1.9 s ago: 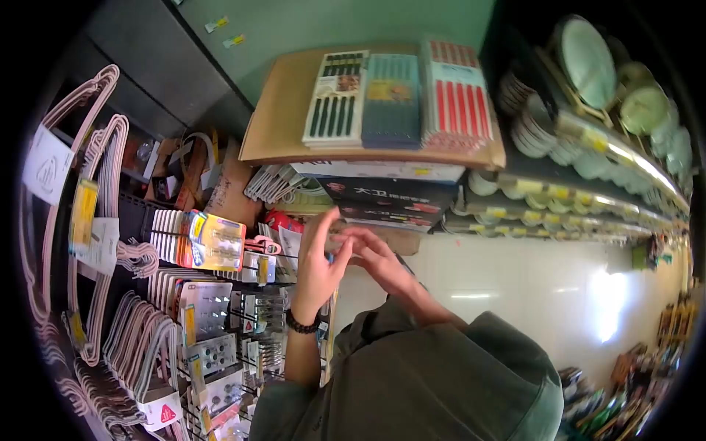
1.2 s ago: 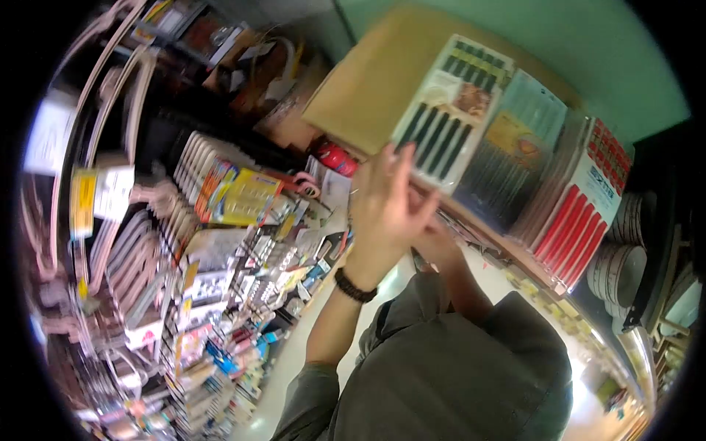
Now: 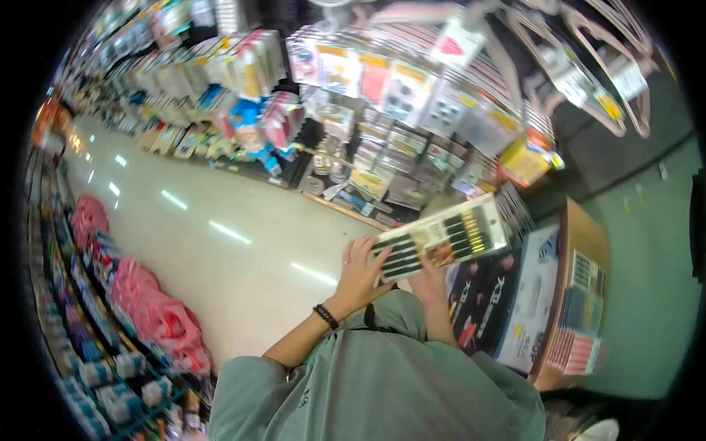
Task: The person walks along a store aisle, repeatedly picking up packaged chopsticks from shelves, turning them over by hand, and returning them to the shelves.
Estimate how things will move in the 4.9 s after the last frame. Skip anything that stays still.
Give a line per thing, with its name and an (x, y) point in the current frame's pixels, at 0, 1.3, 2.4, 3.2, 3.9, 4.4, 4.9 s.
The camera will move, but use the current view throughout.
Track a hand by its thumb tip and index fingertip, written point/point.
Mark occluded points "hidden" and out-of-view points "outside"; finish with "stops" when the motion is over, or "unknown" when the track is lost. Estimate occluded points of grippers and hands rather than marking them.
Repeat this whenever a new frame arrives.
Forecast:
pack of black chopsticks with gold bands: (437, 240) (144, 160) (101, 152) (92, 132) (76, 130) (75, 134) (70, 120)
left hand: (389, 284)/(390, 247) (168, 187)/(147, 176) (111, 163)/(103, 160) (99, 138)/(95, 138) (81, 135)/(79, 135) (79, 135)/(76, 138) (75, 124)/(71, 124)
right hand: (420, 257)/(415, 238) (154, 188)/(150, 189) (112, 168)/(113, 171) (97, 141)/(98, 144) (81, 137)/(82, 139) (79, 139)/(79, 141) (74, 125)/(73, 126)

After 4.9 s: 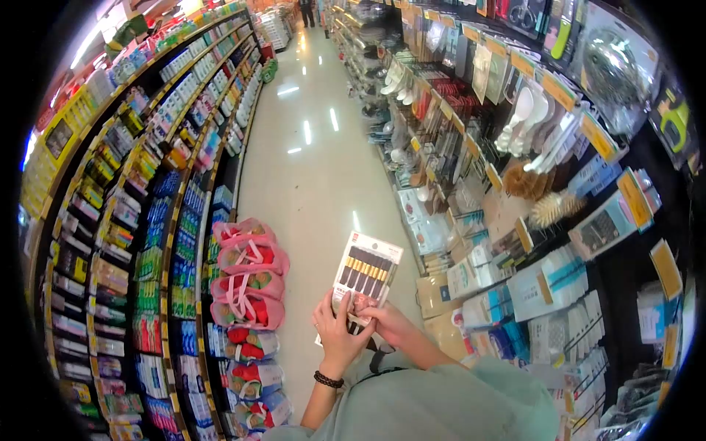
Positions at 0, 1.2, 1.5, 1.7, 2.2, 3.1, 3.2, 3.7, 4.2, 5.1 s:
pack of black chopsticks with gold bands: (360, 292) (337, 88) (349, 59) (358, 46) (371, 23) (382, 9) (382, 5) (396, 8) (388, 13) hidden
left hand: (372, 321)/(349, 294) (344, 121)/(336, 106) (351, 88)/(345, 76) (359, 77)/(353, 65) (375, 44)/(369, 35) (387, 23)/(385, 15) (391, 23)/(389, 15) (405, 26)/(404, 19) (372, 67)/(376, 64) (319, 144)/(318, 153)
right hand: (360, 311)/(352, 297) (340, 113)/(337, 116) (350, 82)/(346, 84) (357, 67)/(354, 69) (366, 57)/(369, 55) (375, 40)/(386, 37) (377, 39)/(389, 38) (378, 48)/(380, 47) (375, 65)/(381, 63) (322, 145)/(331, 146)

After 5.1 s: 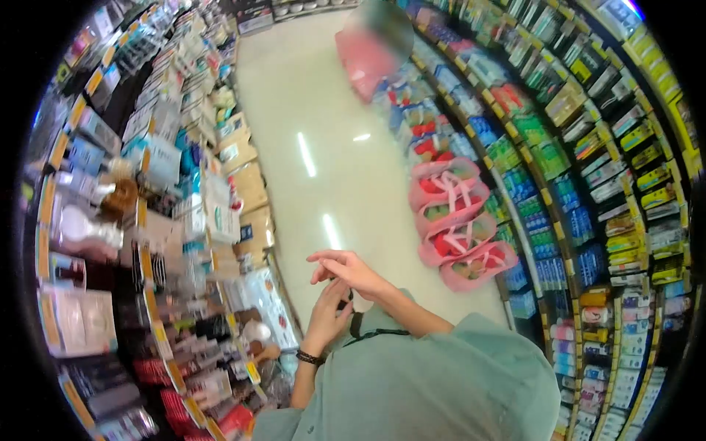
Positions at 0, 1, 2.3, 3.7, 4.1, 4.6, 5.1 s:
left hand: (351, 305)/(347, 284) (293, 119)/(294, 114) (248, 26)/(249, 26) (248, 1)/(249, 1) outside outside outside
right hand: (323, 261)/(309, 266) (284, 83)/(277, 89) (265, 14)/(262, 17) outside outside outside outside

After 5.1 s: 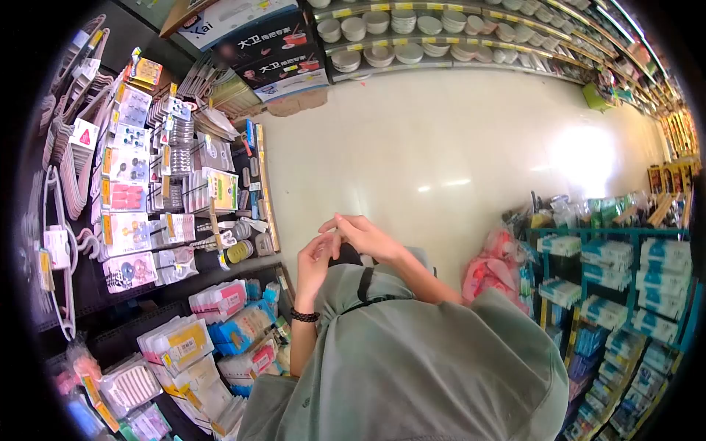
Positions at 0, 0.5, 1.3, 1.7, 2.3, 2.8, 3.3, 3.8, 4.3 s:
pack of black chopsticks with gold bands: hidden outside outside outside outside outside (200, 6) (183, 32) (203, 116)
left hand: (328, 245)/(332, 234) (308, 118)/(311, 117) (265, 37)/(266, 36) outside outside outside (188, 13)/(178, 12) (189, 28)/(175, 35) (200, 89)/(186, 113)
right hand: (337, 214)/(322, 233) (320, 86)/(312, 100) (273, 9)/(268, 13) outside outside/(205, 1) outside/(198, 5) (199, 4)/(197, 12) (194, 26)/(188, 33) (222, 72)/(201, 90)

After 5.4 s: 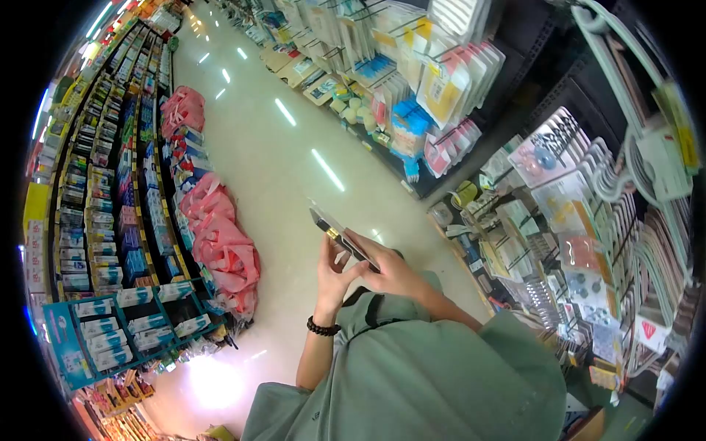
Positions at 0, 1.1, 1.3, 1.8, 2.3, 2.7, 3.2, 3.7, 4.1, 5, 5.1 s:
pack of black chopsticks with gold bands: (344, 239) (252, 124) (235, 120) (206, 91) (201, 82) (179, 74) (175, 77) (168, 67) (173, 58) (182, 30) (183, 30)
left hand: (366, 265)/(337, 229) (259, 122)/(247, 113) (233, 115)/(222, 111) (192, 94)/(189, 91) (185, 85)/(180, 86) (165, 86)/(162, 87) (161, 89)/(159, 90) (154, 74)/(152, 75) (162, 64)/(162, 63) (171, 38)/(172, 36) (172, 36)/(173, 35)
right hand: (359, 267)/(351, 230) (279, 108)/(292, 68) (261, 98)/(270, 68) (224, 67)/(224, 62) (213, 58)/(216, 58) (183, 53)/(188, 46) (178, 58)/(181, 51) (176, 53)/(177, 44) (178, 43)/(183, 39) (184, 23)/(188, 16) (186, 22)/(189, 17)

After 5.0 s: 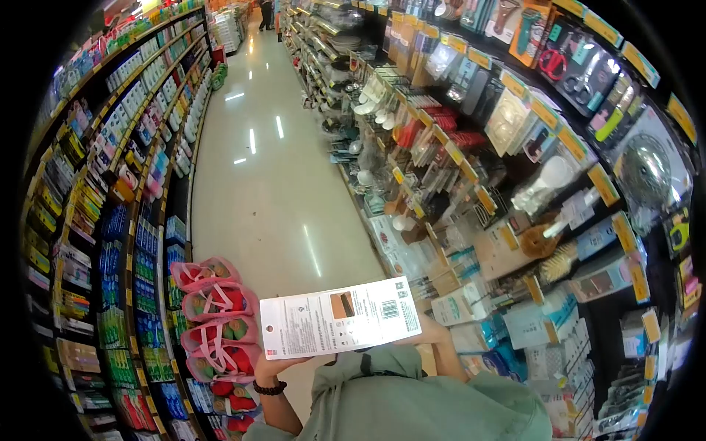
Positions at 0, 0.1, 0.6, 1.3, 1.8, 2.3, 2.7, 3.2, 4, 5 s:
pack of black chopsticks with gold bands: (341, 319) (333, 289) (298, 168) (329, 101) (321, 50) (350, 27) (366, 13) (369, 9) (370, 8) (359, 25)
left hand: (309, 359)/(304, 330) (304, 335)/(297, 309) (278, 206)/(263, 188) (308, 115)/(301, 110) (319, 58)/(310, 56) (357, 42)/(350, 33) (371, 27)/(364, 20) (374, 22)/(369, 13) (393, 24)/(389, 20) (304, 133)/(316, 137)
right hand: (391, 346)/(392, 289) (381, 318)/(378, 264) (336, 199)/(330, 170) (349, 133)/(357, 126) (330, 90)/(332, 89) (346, 72)/(343, 76) (355, 56)/(356, 56) (361, 53)/(368, 52) (339, 70)/(341, 72) (305, 129)/(312, 129)

